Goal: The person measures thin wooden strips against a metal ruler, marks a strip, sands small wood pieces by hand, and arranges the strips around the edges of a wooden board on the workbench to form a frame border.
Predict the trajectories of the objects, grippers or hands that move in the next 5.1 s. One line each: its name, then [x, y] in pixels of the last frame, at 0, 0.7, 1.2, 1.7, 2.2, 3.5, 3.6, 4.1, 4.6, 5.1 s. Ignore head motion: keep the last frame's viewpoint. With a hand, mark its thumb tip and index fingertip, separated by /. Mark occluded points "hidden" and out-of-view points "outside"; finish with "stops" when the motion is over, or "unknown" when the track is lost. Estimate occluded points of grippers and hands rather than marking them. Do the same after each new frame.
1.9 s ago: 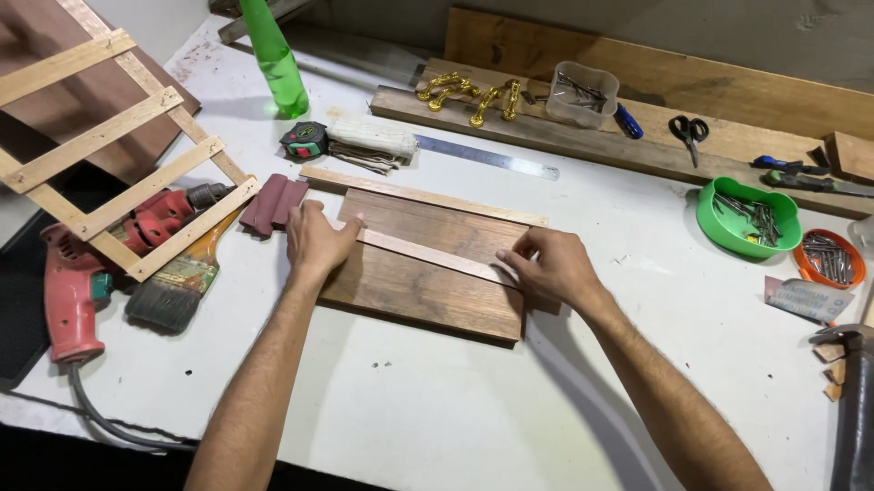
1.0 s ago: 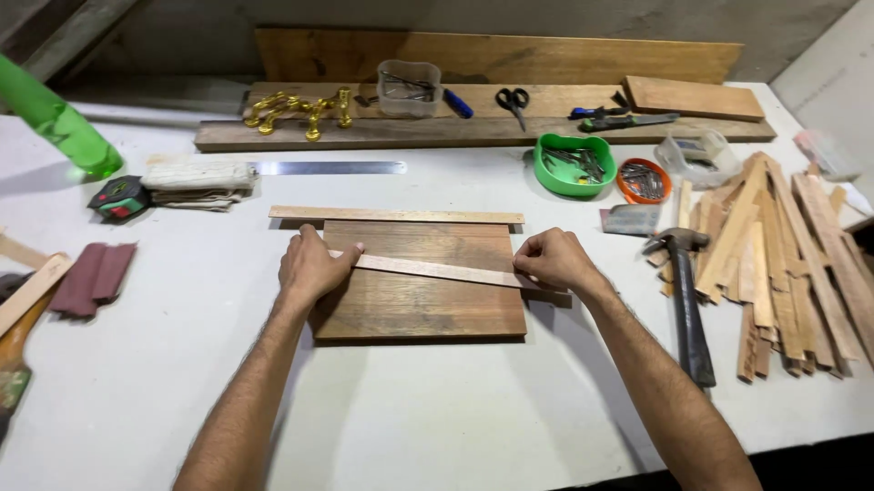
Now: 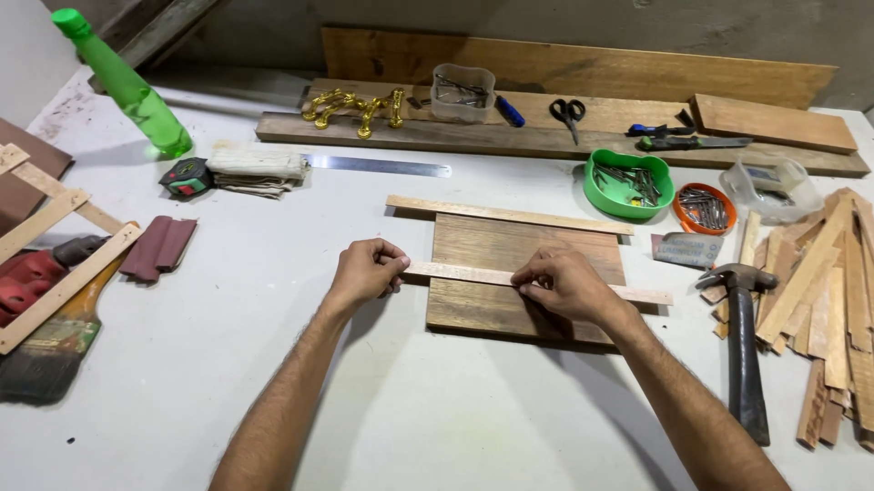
long pale pinkish wooden strip: [535, 282] [532, 287] [513, 286] [438, 281] [432, 277] [473, 304] [473, 304] [473, 304] [473, 304] [487, 301]
long tan wooden strip: [508, 214] [508, 214] [508, 214] [508, 214] [508, 214] [421, 203] [430, 201] [473, 205] stops
left hand: [404, 260]/[402, 264] [444, 249]/[428, 246] [434, 249]/[413, 255] [312, 251]/[300, 255] [298, 284]/[292, 284] [297, 208]/[290, 195] [309, 209]/[303, 199] [354, 212]/[349, 202] [349, 230]/[338, 216] [350, 287]/[342, 283]
right hand: [524, 291]/[516, 282] [609, 257]/[638, 252] [589, 260]/[604, 269] [496, 221]/[516, 225] [440, 288]/[434, 270] [436, 210]/[435, 196] [443, 208]/[444, 197] [484, 209]/[483, 200] [471, 244]/[471, 230] [452, 310]/[439, 292]

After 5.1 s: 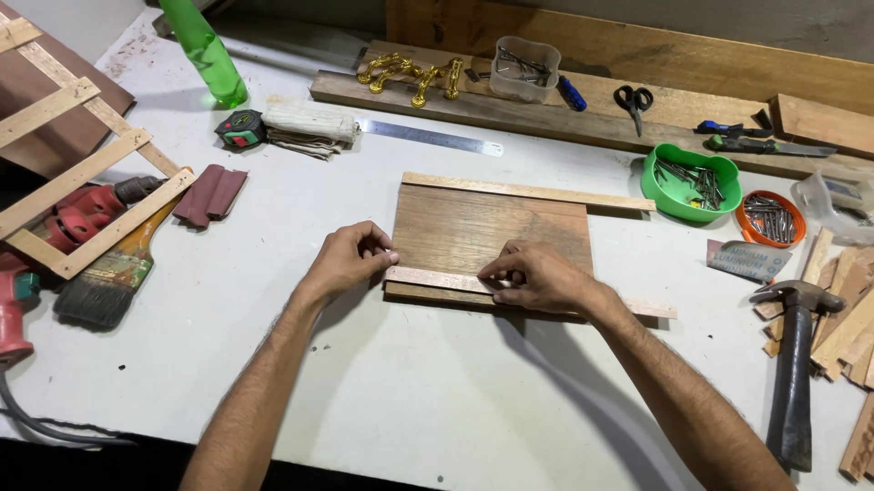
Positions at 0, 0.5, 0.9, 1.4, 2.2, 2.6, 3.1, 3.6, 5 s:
dark wooden board: [489, 247] [489, 247] [489, 249] [470, 254] [423, 255] [422, 224] stops
long pale pinkish wooden strip: [527, 292] [534, 301] [446, 300] stops
left hand: [395, 259]/[388, 254] [404, 255]/[393, 257] [413, 233]/[386, 212] [387, 231]/[371, 214] [331, 234]/[309, 201] [468, 208]/[463, 163] [764, 285]/[786, 239] outside [865, 350]/[841, 340]
right hand: [495, 297]/[483, 277] [519, 299]/[513, 278] [579, 264]/[598, 248] [547, 270]/[567, 256] [490, 273]/[510, 256] [599, 271]/[616, 246] outside outside outside

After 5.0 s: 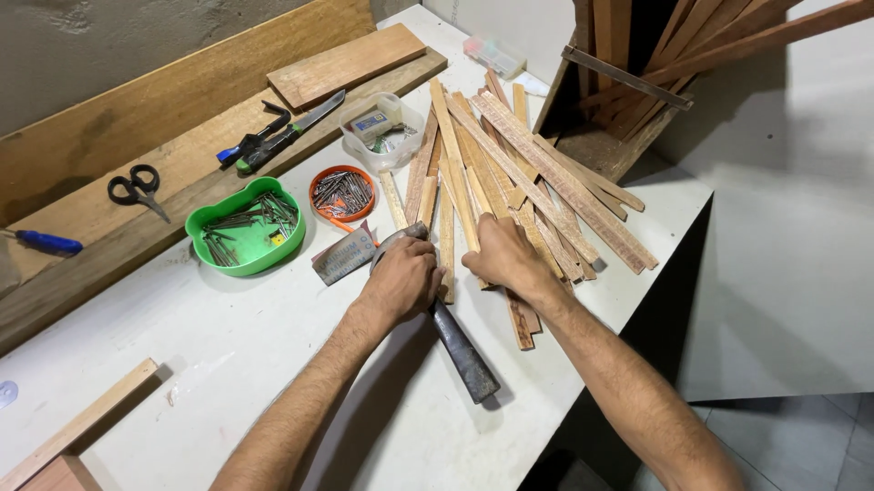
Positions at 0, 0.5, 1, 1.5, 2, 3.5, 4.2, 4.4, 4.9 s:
short yellowish wooden strip: hidden hidden hidden hidden hidden outside outside outside [280, 380]
left hand: [441, 270]/[429, 271] [447, 276]/[428, 271] [419, 285]/[403, 284] [407, 281]/[389, 267] [398, 262]/[379, 258] outside outside outside [220, 323]/[243, 331]
right hand: [476, 257]/[487, 239] [498, 252]/[504, 232] [423, 237]/[441, 252] [424, 227]/[444, 234] [448, 223]/[458, 216] outside outside outside [280, 384]/[282, 388]

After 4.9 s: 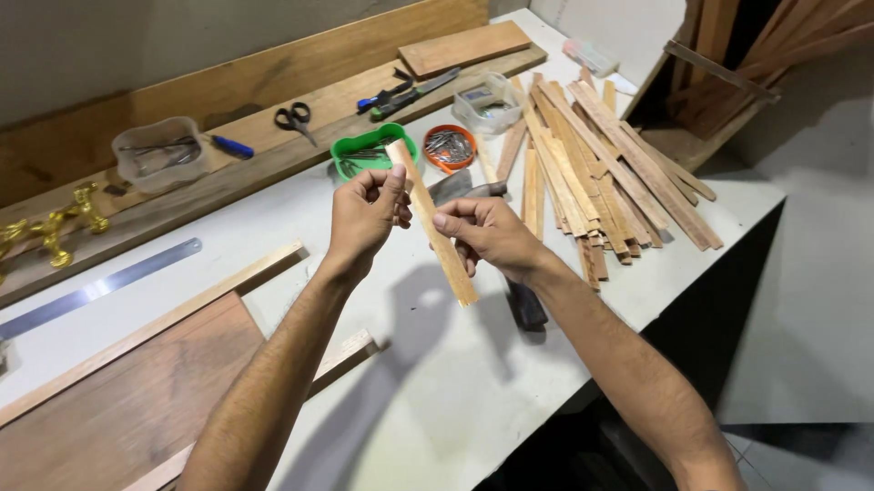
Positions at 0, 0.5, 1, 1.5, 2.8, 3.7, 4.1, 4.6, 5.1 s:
short yellowish wooden strip: [432, 222] [557, 191] hidden hidden hidden hidden hidden hidden hidden
short pale wooden strip: hidden hidden hidden hidden hidden hidden [561, 117] [391, 134] [75, 270]
left hand: [403, 169]/[408, 187] [524, 158]/[516, 160] [541, 168]/[532, 168] [544, 196]/[555, 171] [543, 201]/[540, 174] [541, 193]/[536, 173] [526, 185]/[521, 167] [392, 145]/[395, 138] [159, 233]/[179, 237]
right hand: [439, 217]/[431, 229] [564, 188]/[561, 189] [579, 189]/[585, 174] [592, 189]/[593, 194] [590, 188]/[583, 176] [598, 167]/[599, 166] [588, 160]/[581, 161] [468, 157]/[461, 168] [268, 244]/[277, 261]

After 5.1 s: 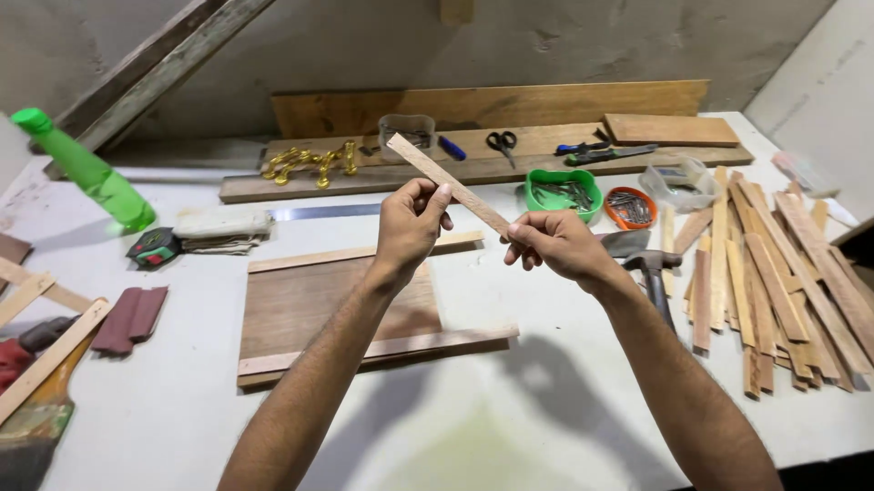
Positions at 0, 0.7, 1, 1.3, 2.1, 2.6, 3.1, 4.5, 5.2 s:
dark wooden board: [339, 318] [339, 318] [339, 318] [354, 316] [394, 304] [413, 299] [411, 298] [450, 283] [450, 283]
short pale wooden strip: [452, 187] [310, 284] [313, 287] [396, 283] [396, 283] [396, 283] [396, 283] [428, 276] [367, 281]
left hand: [449, 189]/[454, 197] [337, 272]/[331, 269] [341, 284]/[335, 279] [271, 277]/[237, 267] [325, 279]/[296, 287] [324, 275]/[306, 276] [319, 296]/[311, 280] [373, 287]/[368, 273] [384, 347]/[374, 326]
right hand: [512, 227]/[508, 243] [347, 294]/[351, 293] [349, 293]/[362, 297] [399, 271]/[423, 277] [460, 275]/[476, 269] [461, 270]/[477, 258] [427, 278]/[452, 260] [441, 282]/[451, 267] [378, 282]/[394, 265]

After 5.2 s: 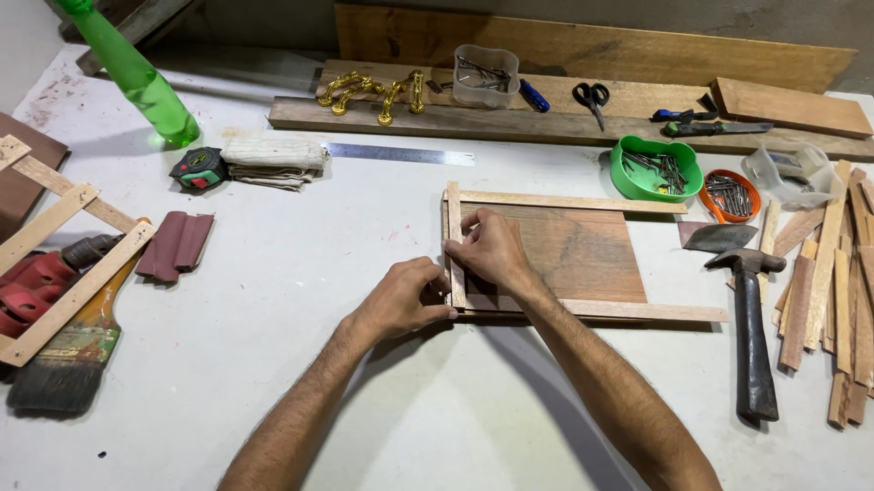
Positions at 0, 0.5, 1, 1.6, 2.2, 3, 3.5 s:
short pale wooden strip: [456, 245] [456, 245] [453, 245] [450, 256] stops
left hand: [454, 317]/[444, 292] [447, 248]/[433, 234] [453, 205]/[446, 180] [447, 213]/[439, 191] [446, 215]/[440, 192] [446, 217]/[439, 193] [447, 213]/[435, 187]
right hand: [450, 243]/[467, 225] [449, 247]/[467, 229] [449, 249]/[464, 231] [494, 208]/[488, 197] [495, 205]/[489, 195] [493, 206]/[487, 195] [500, 207]/[490, 178]

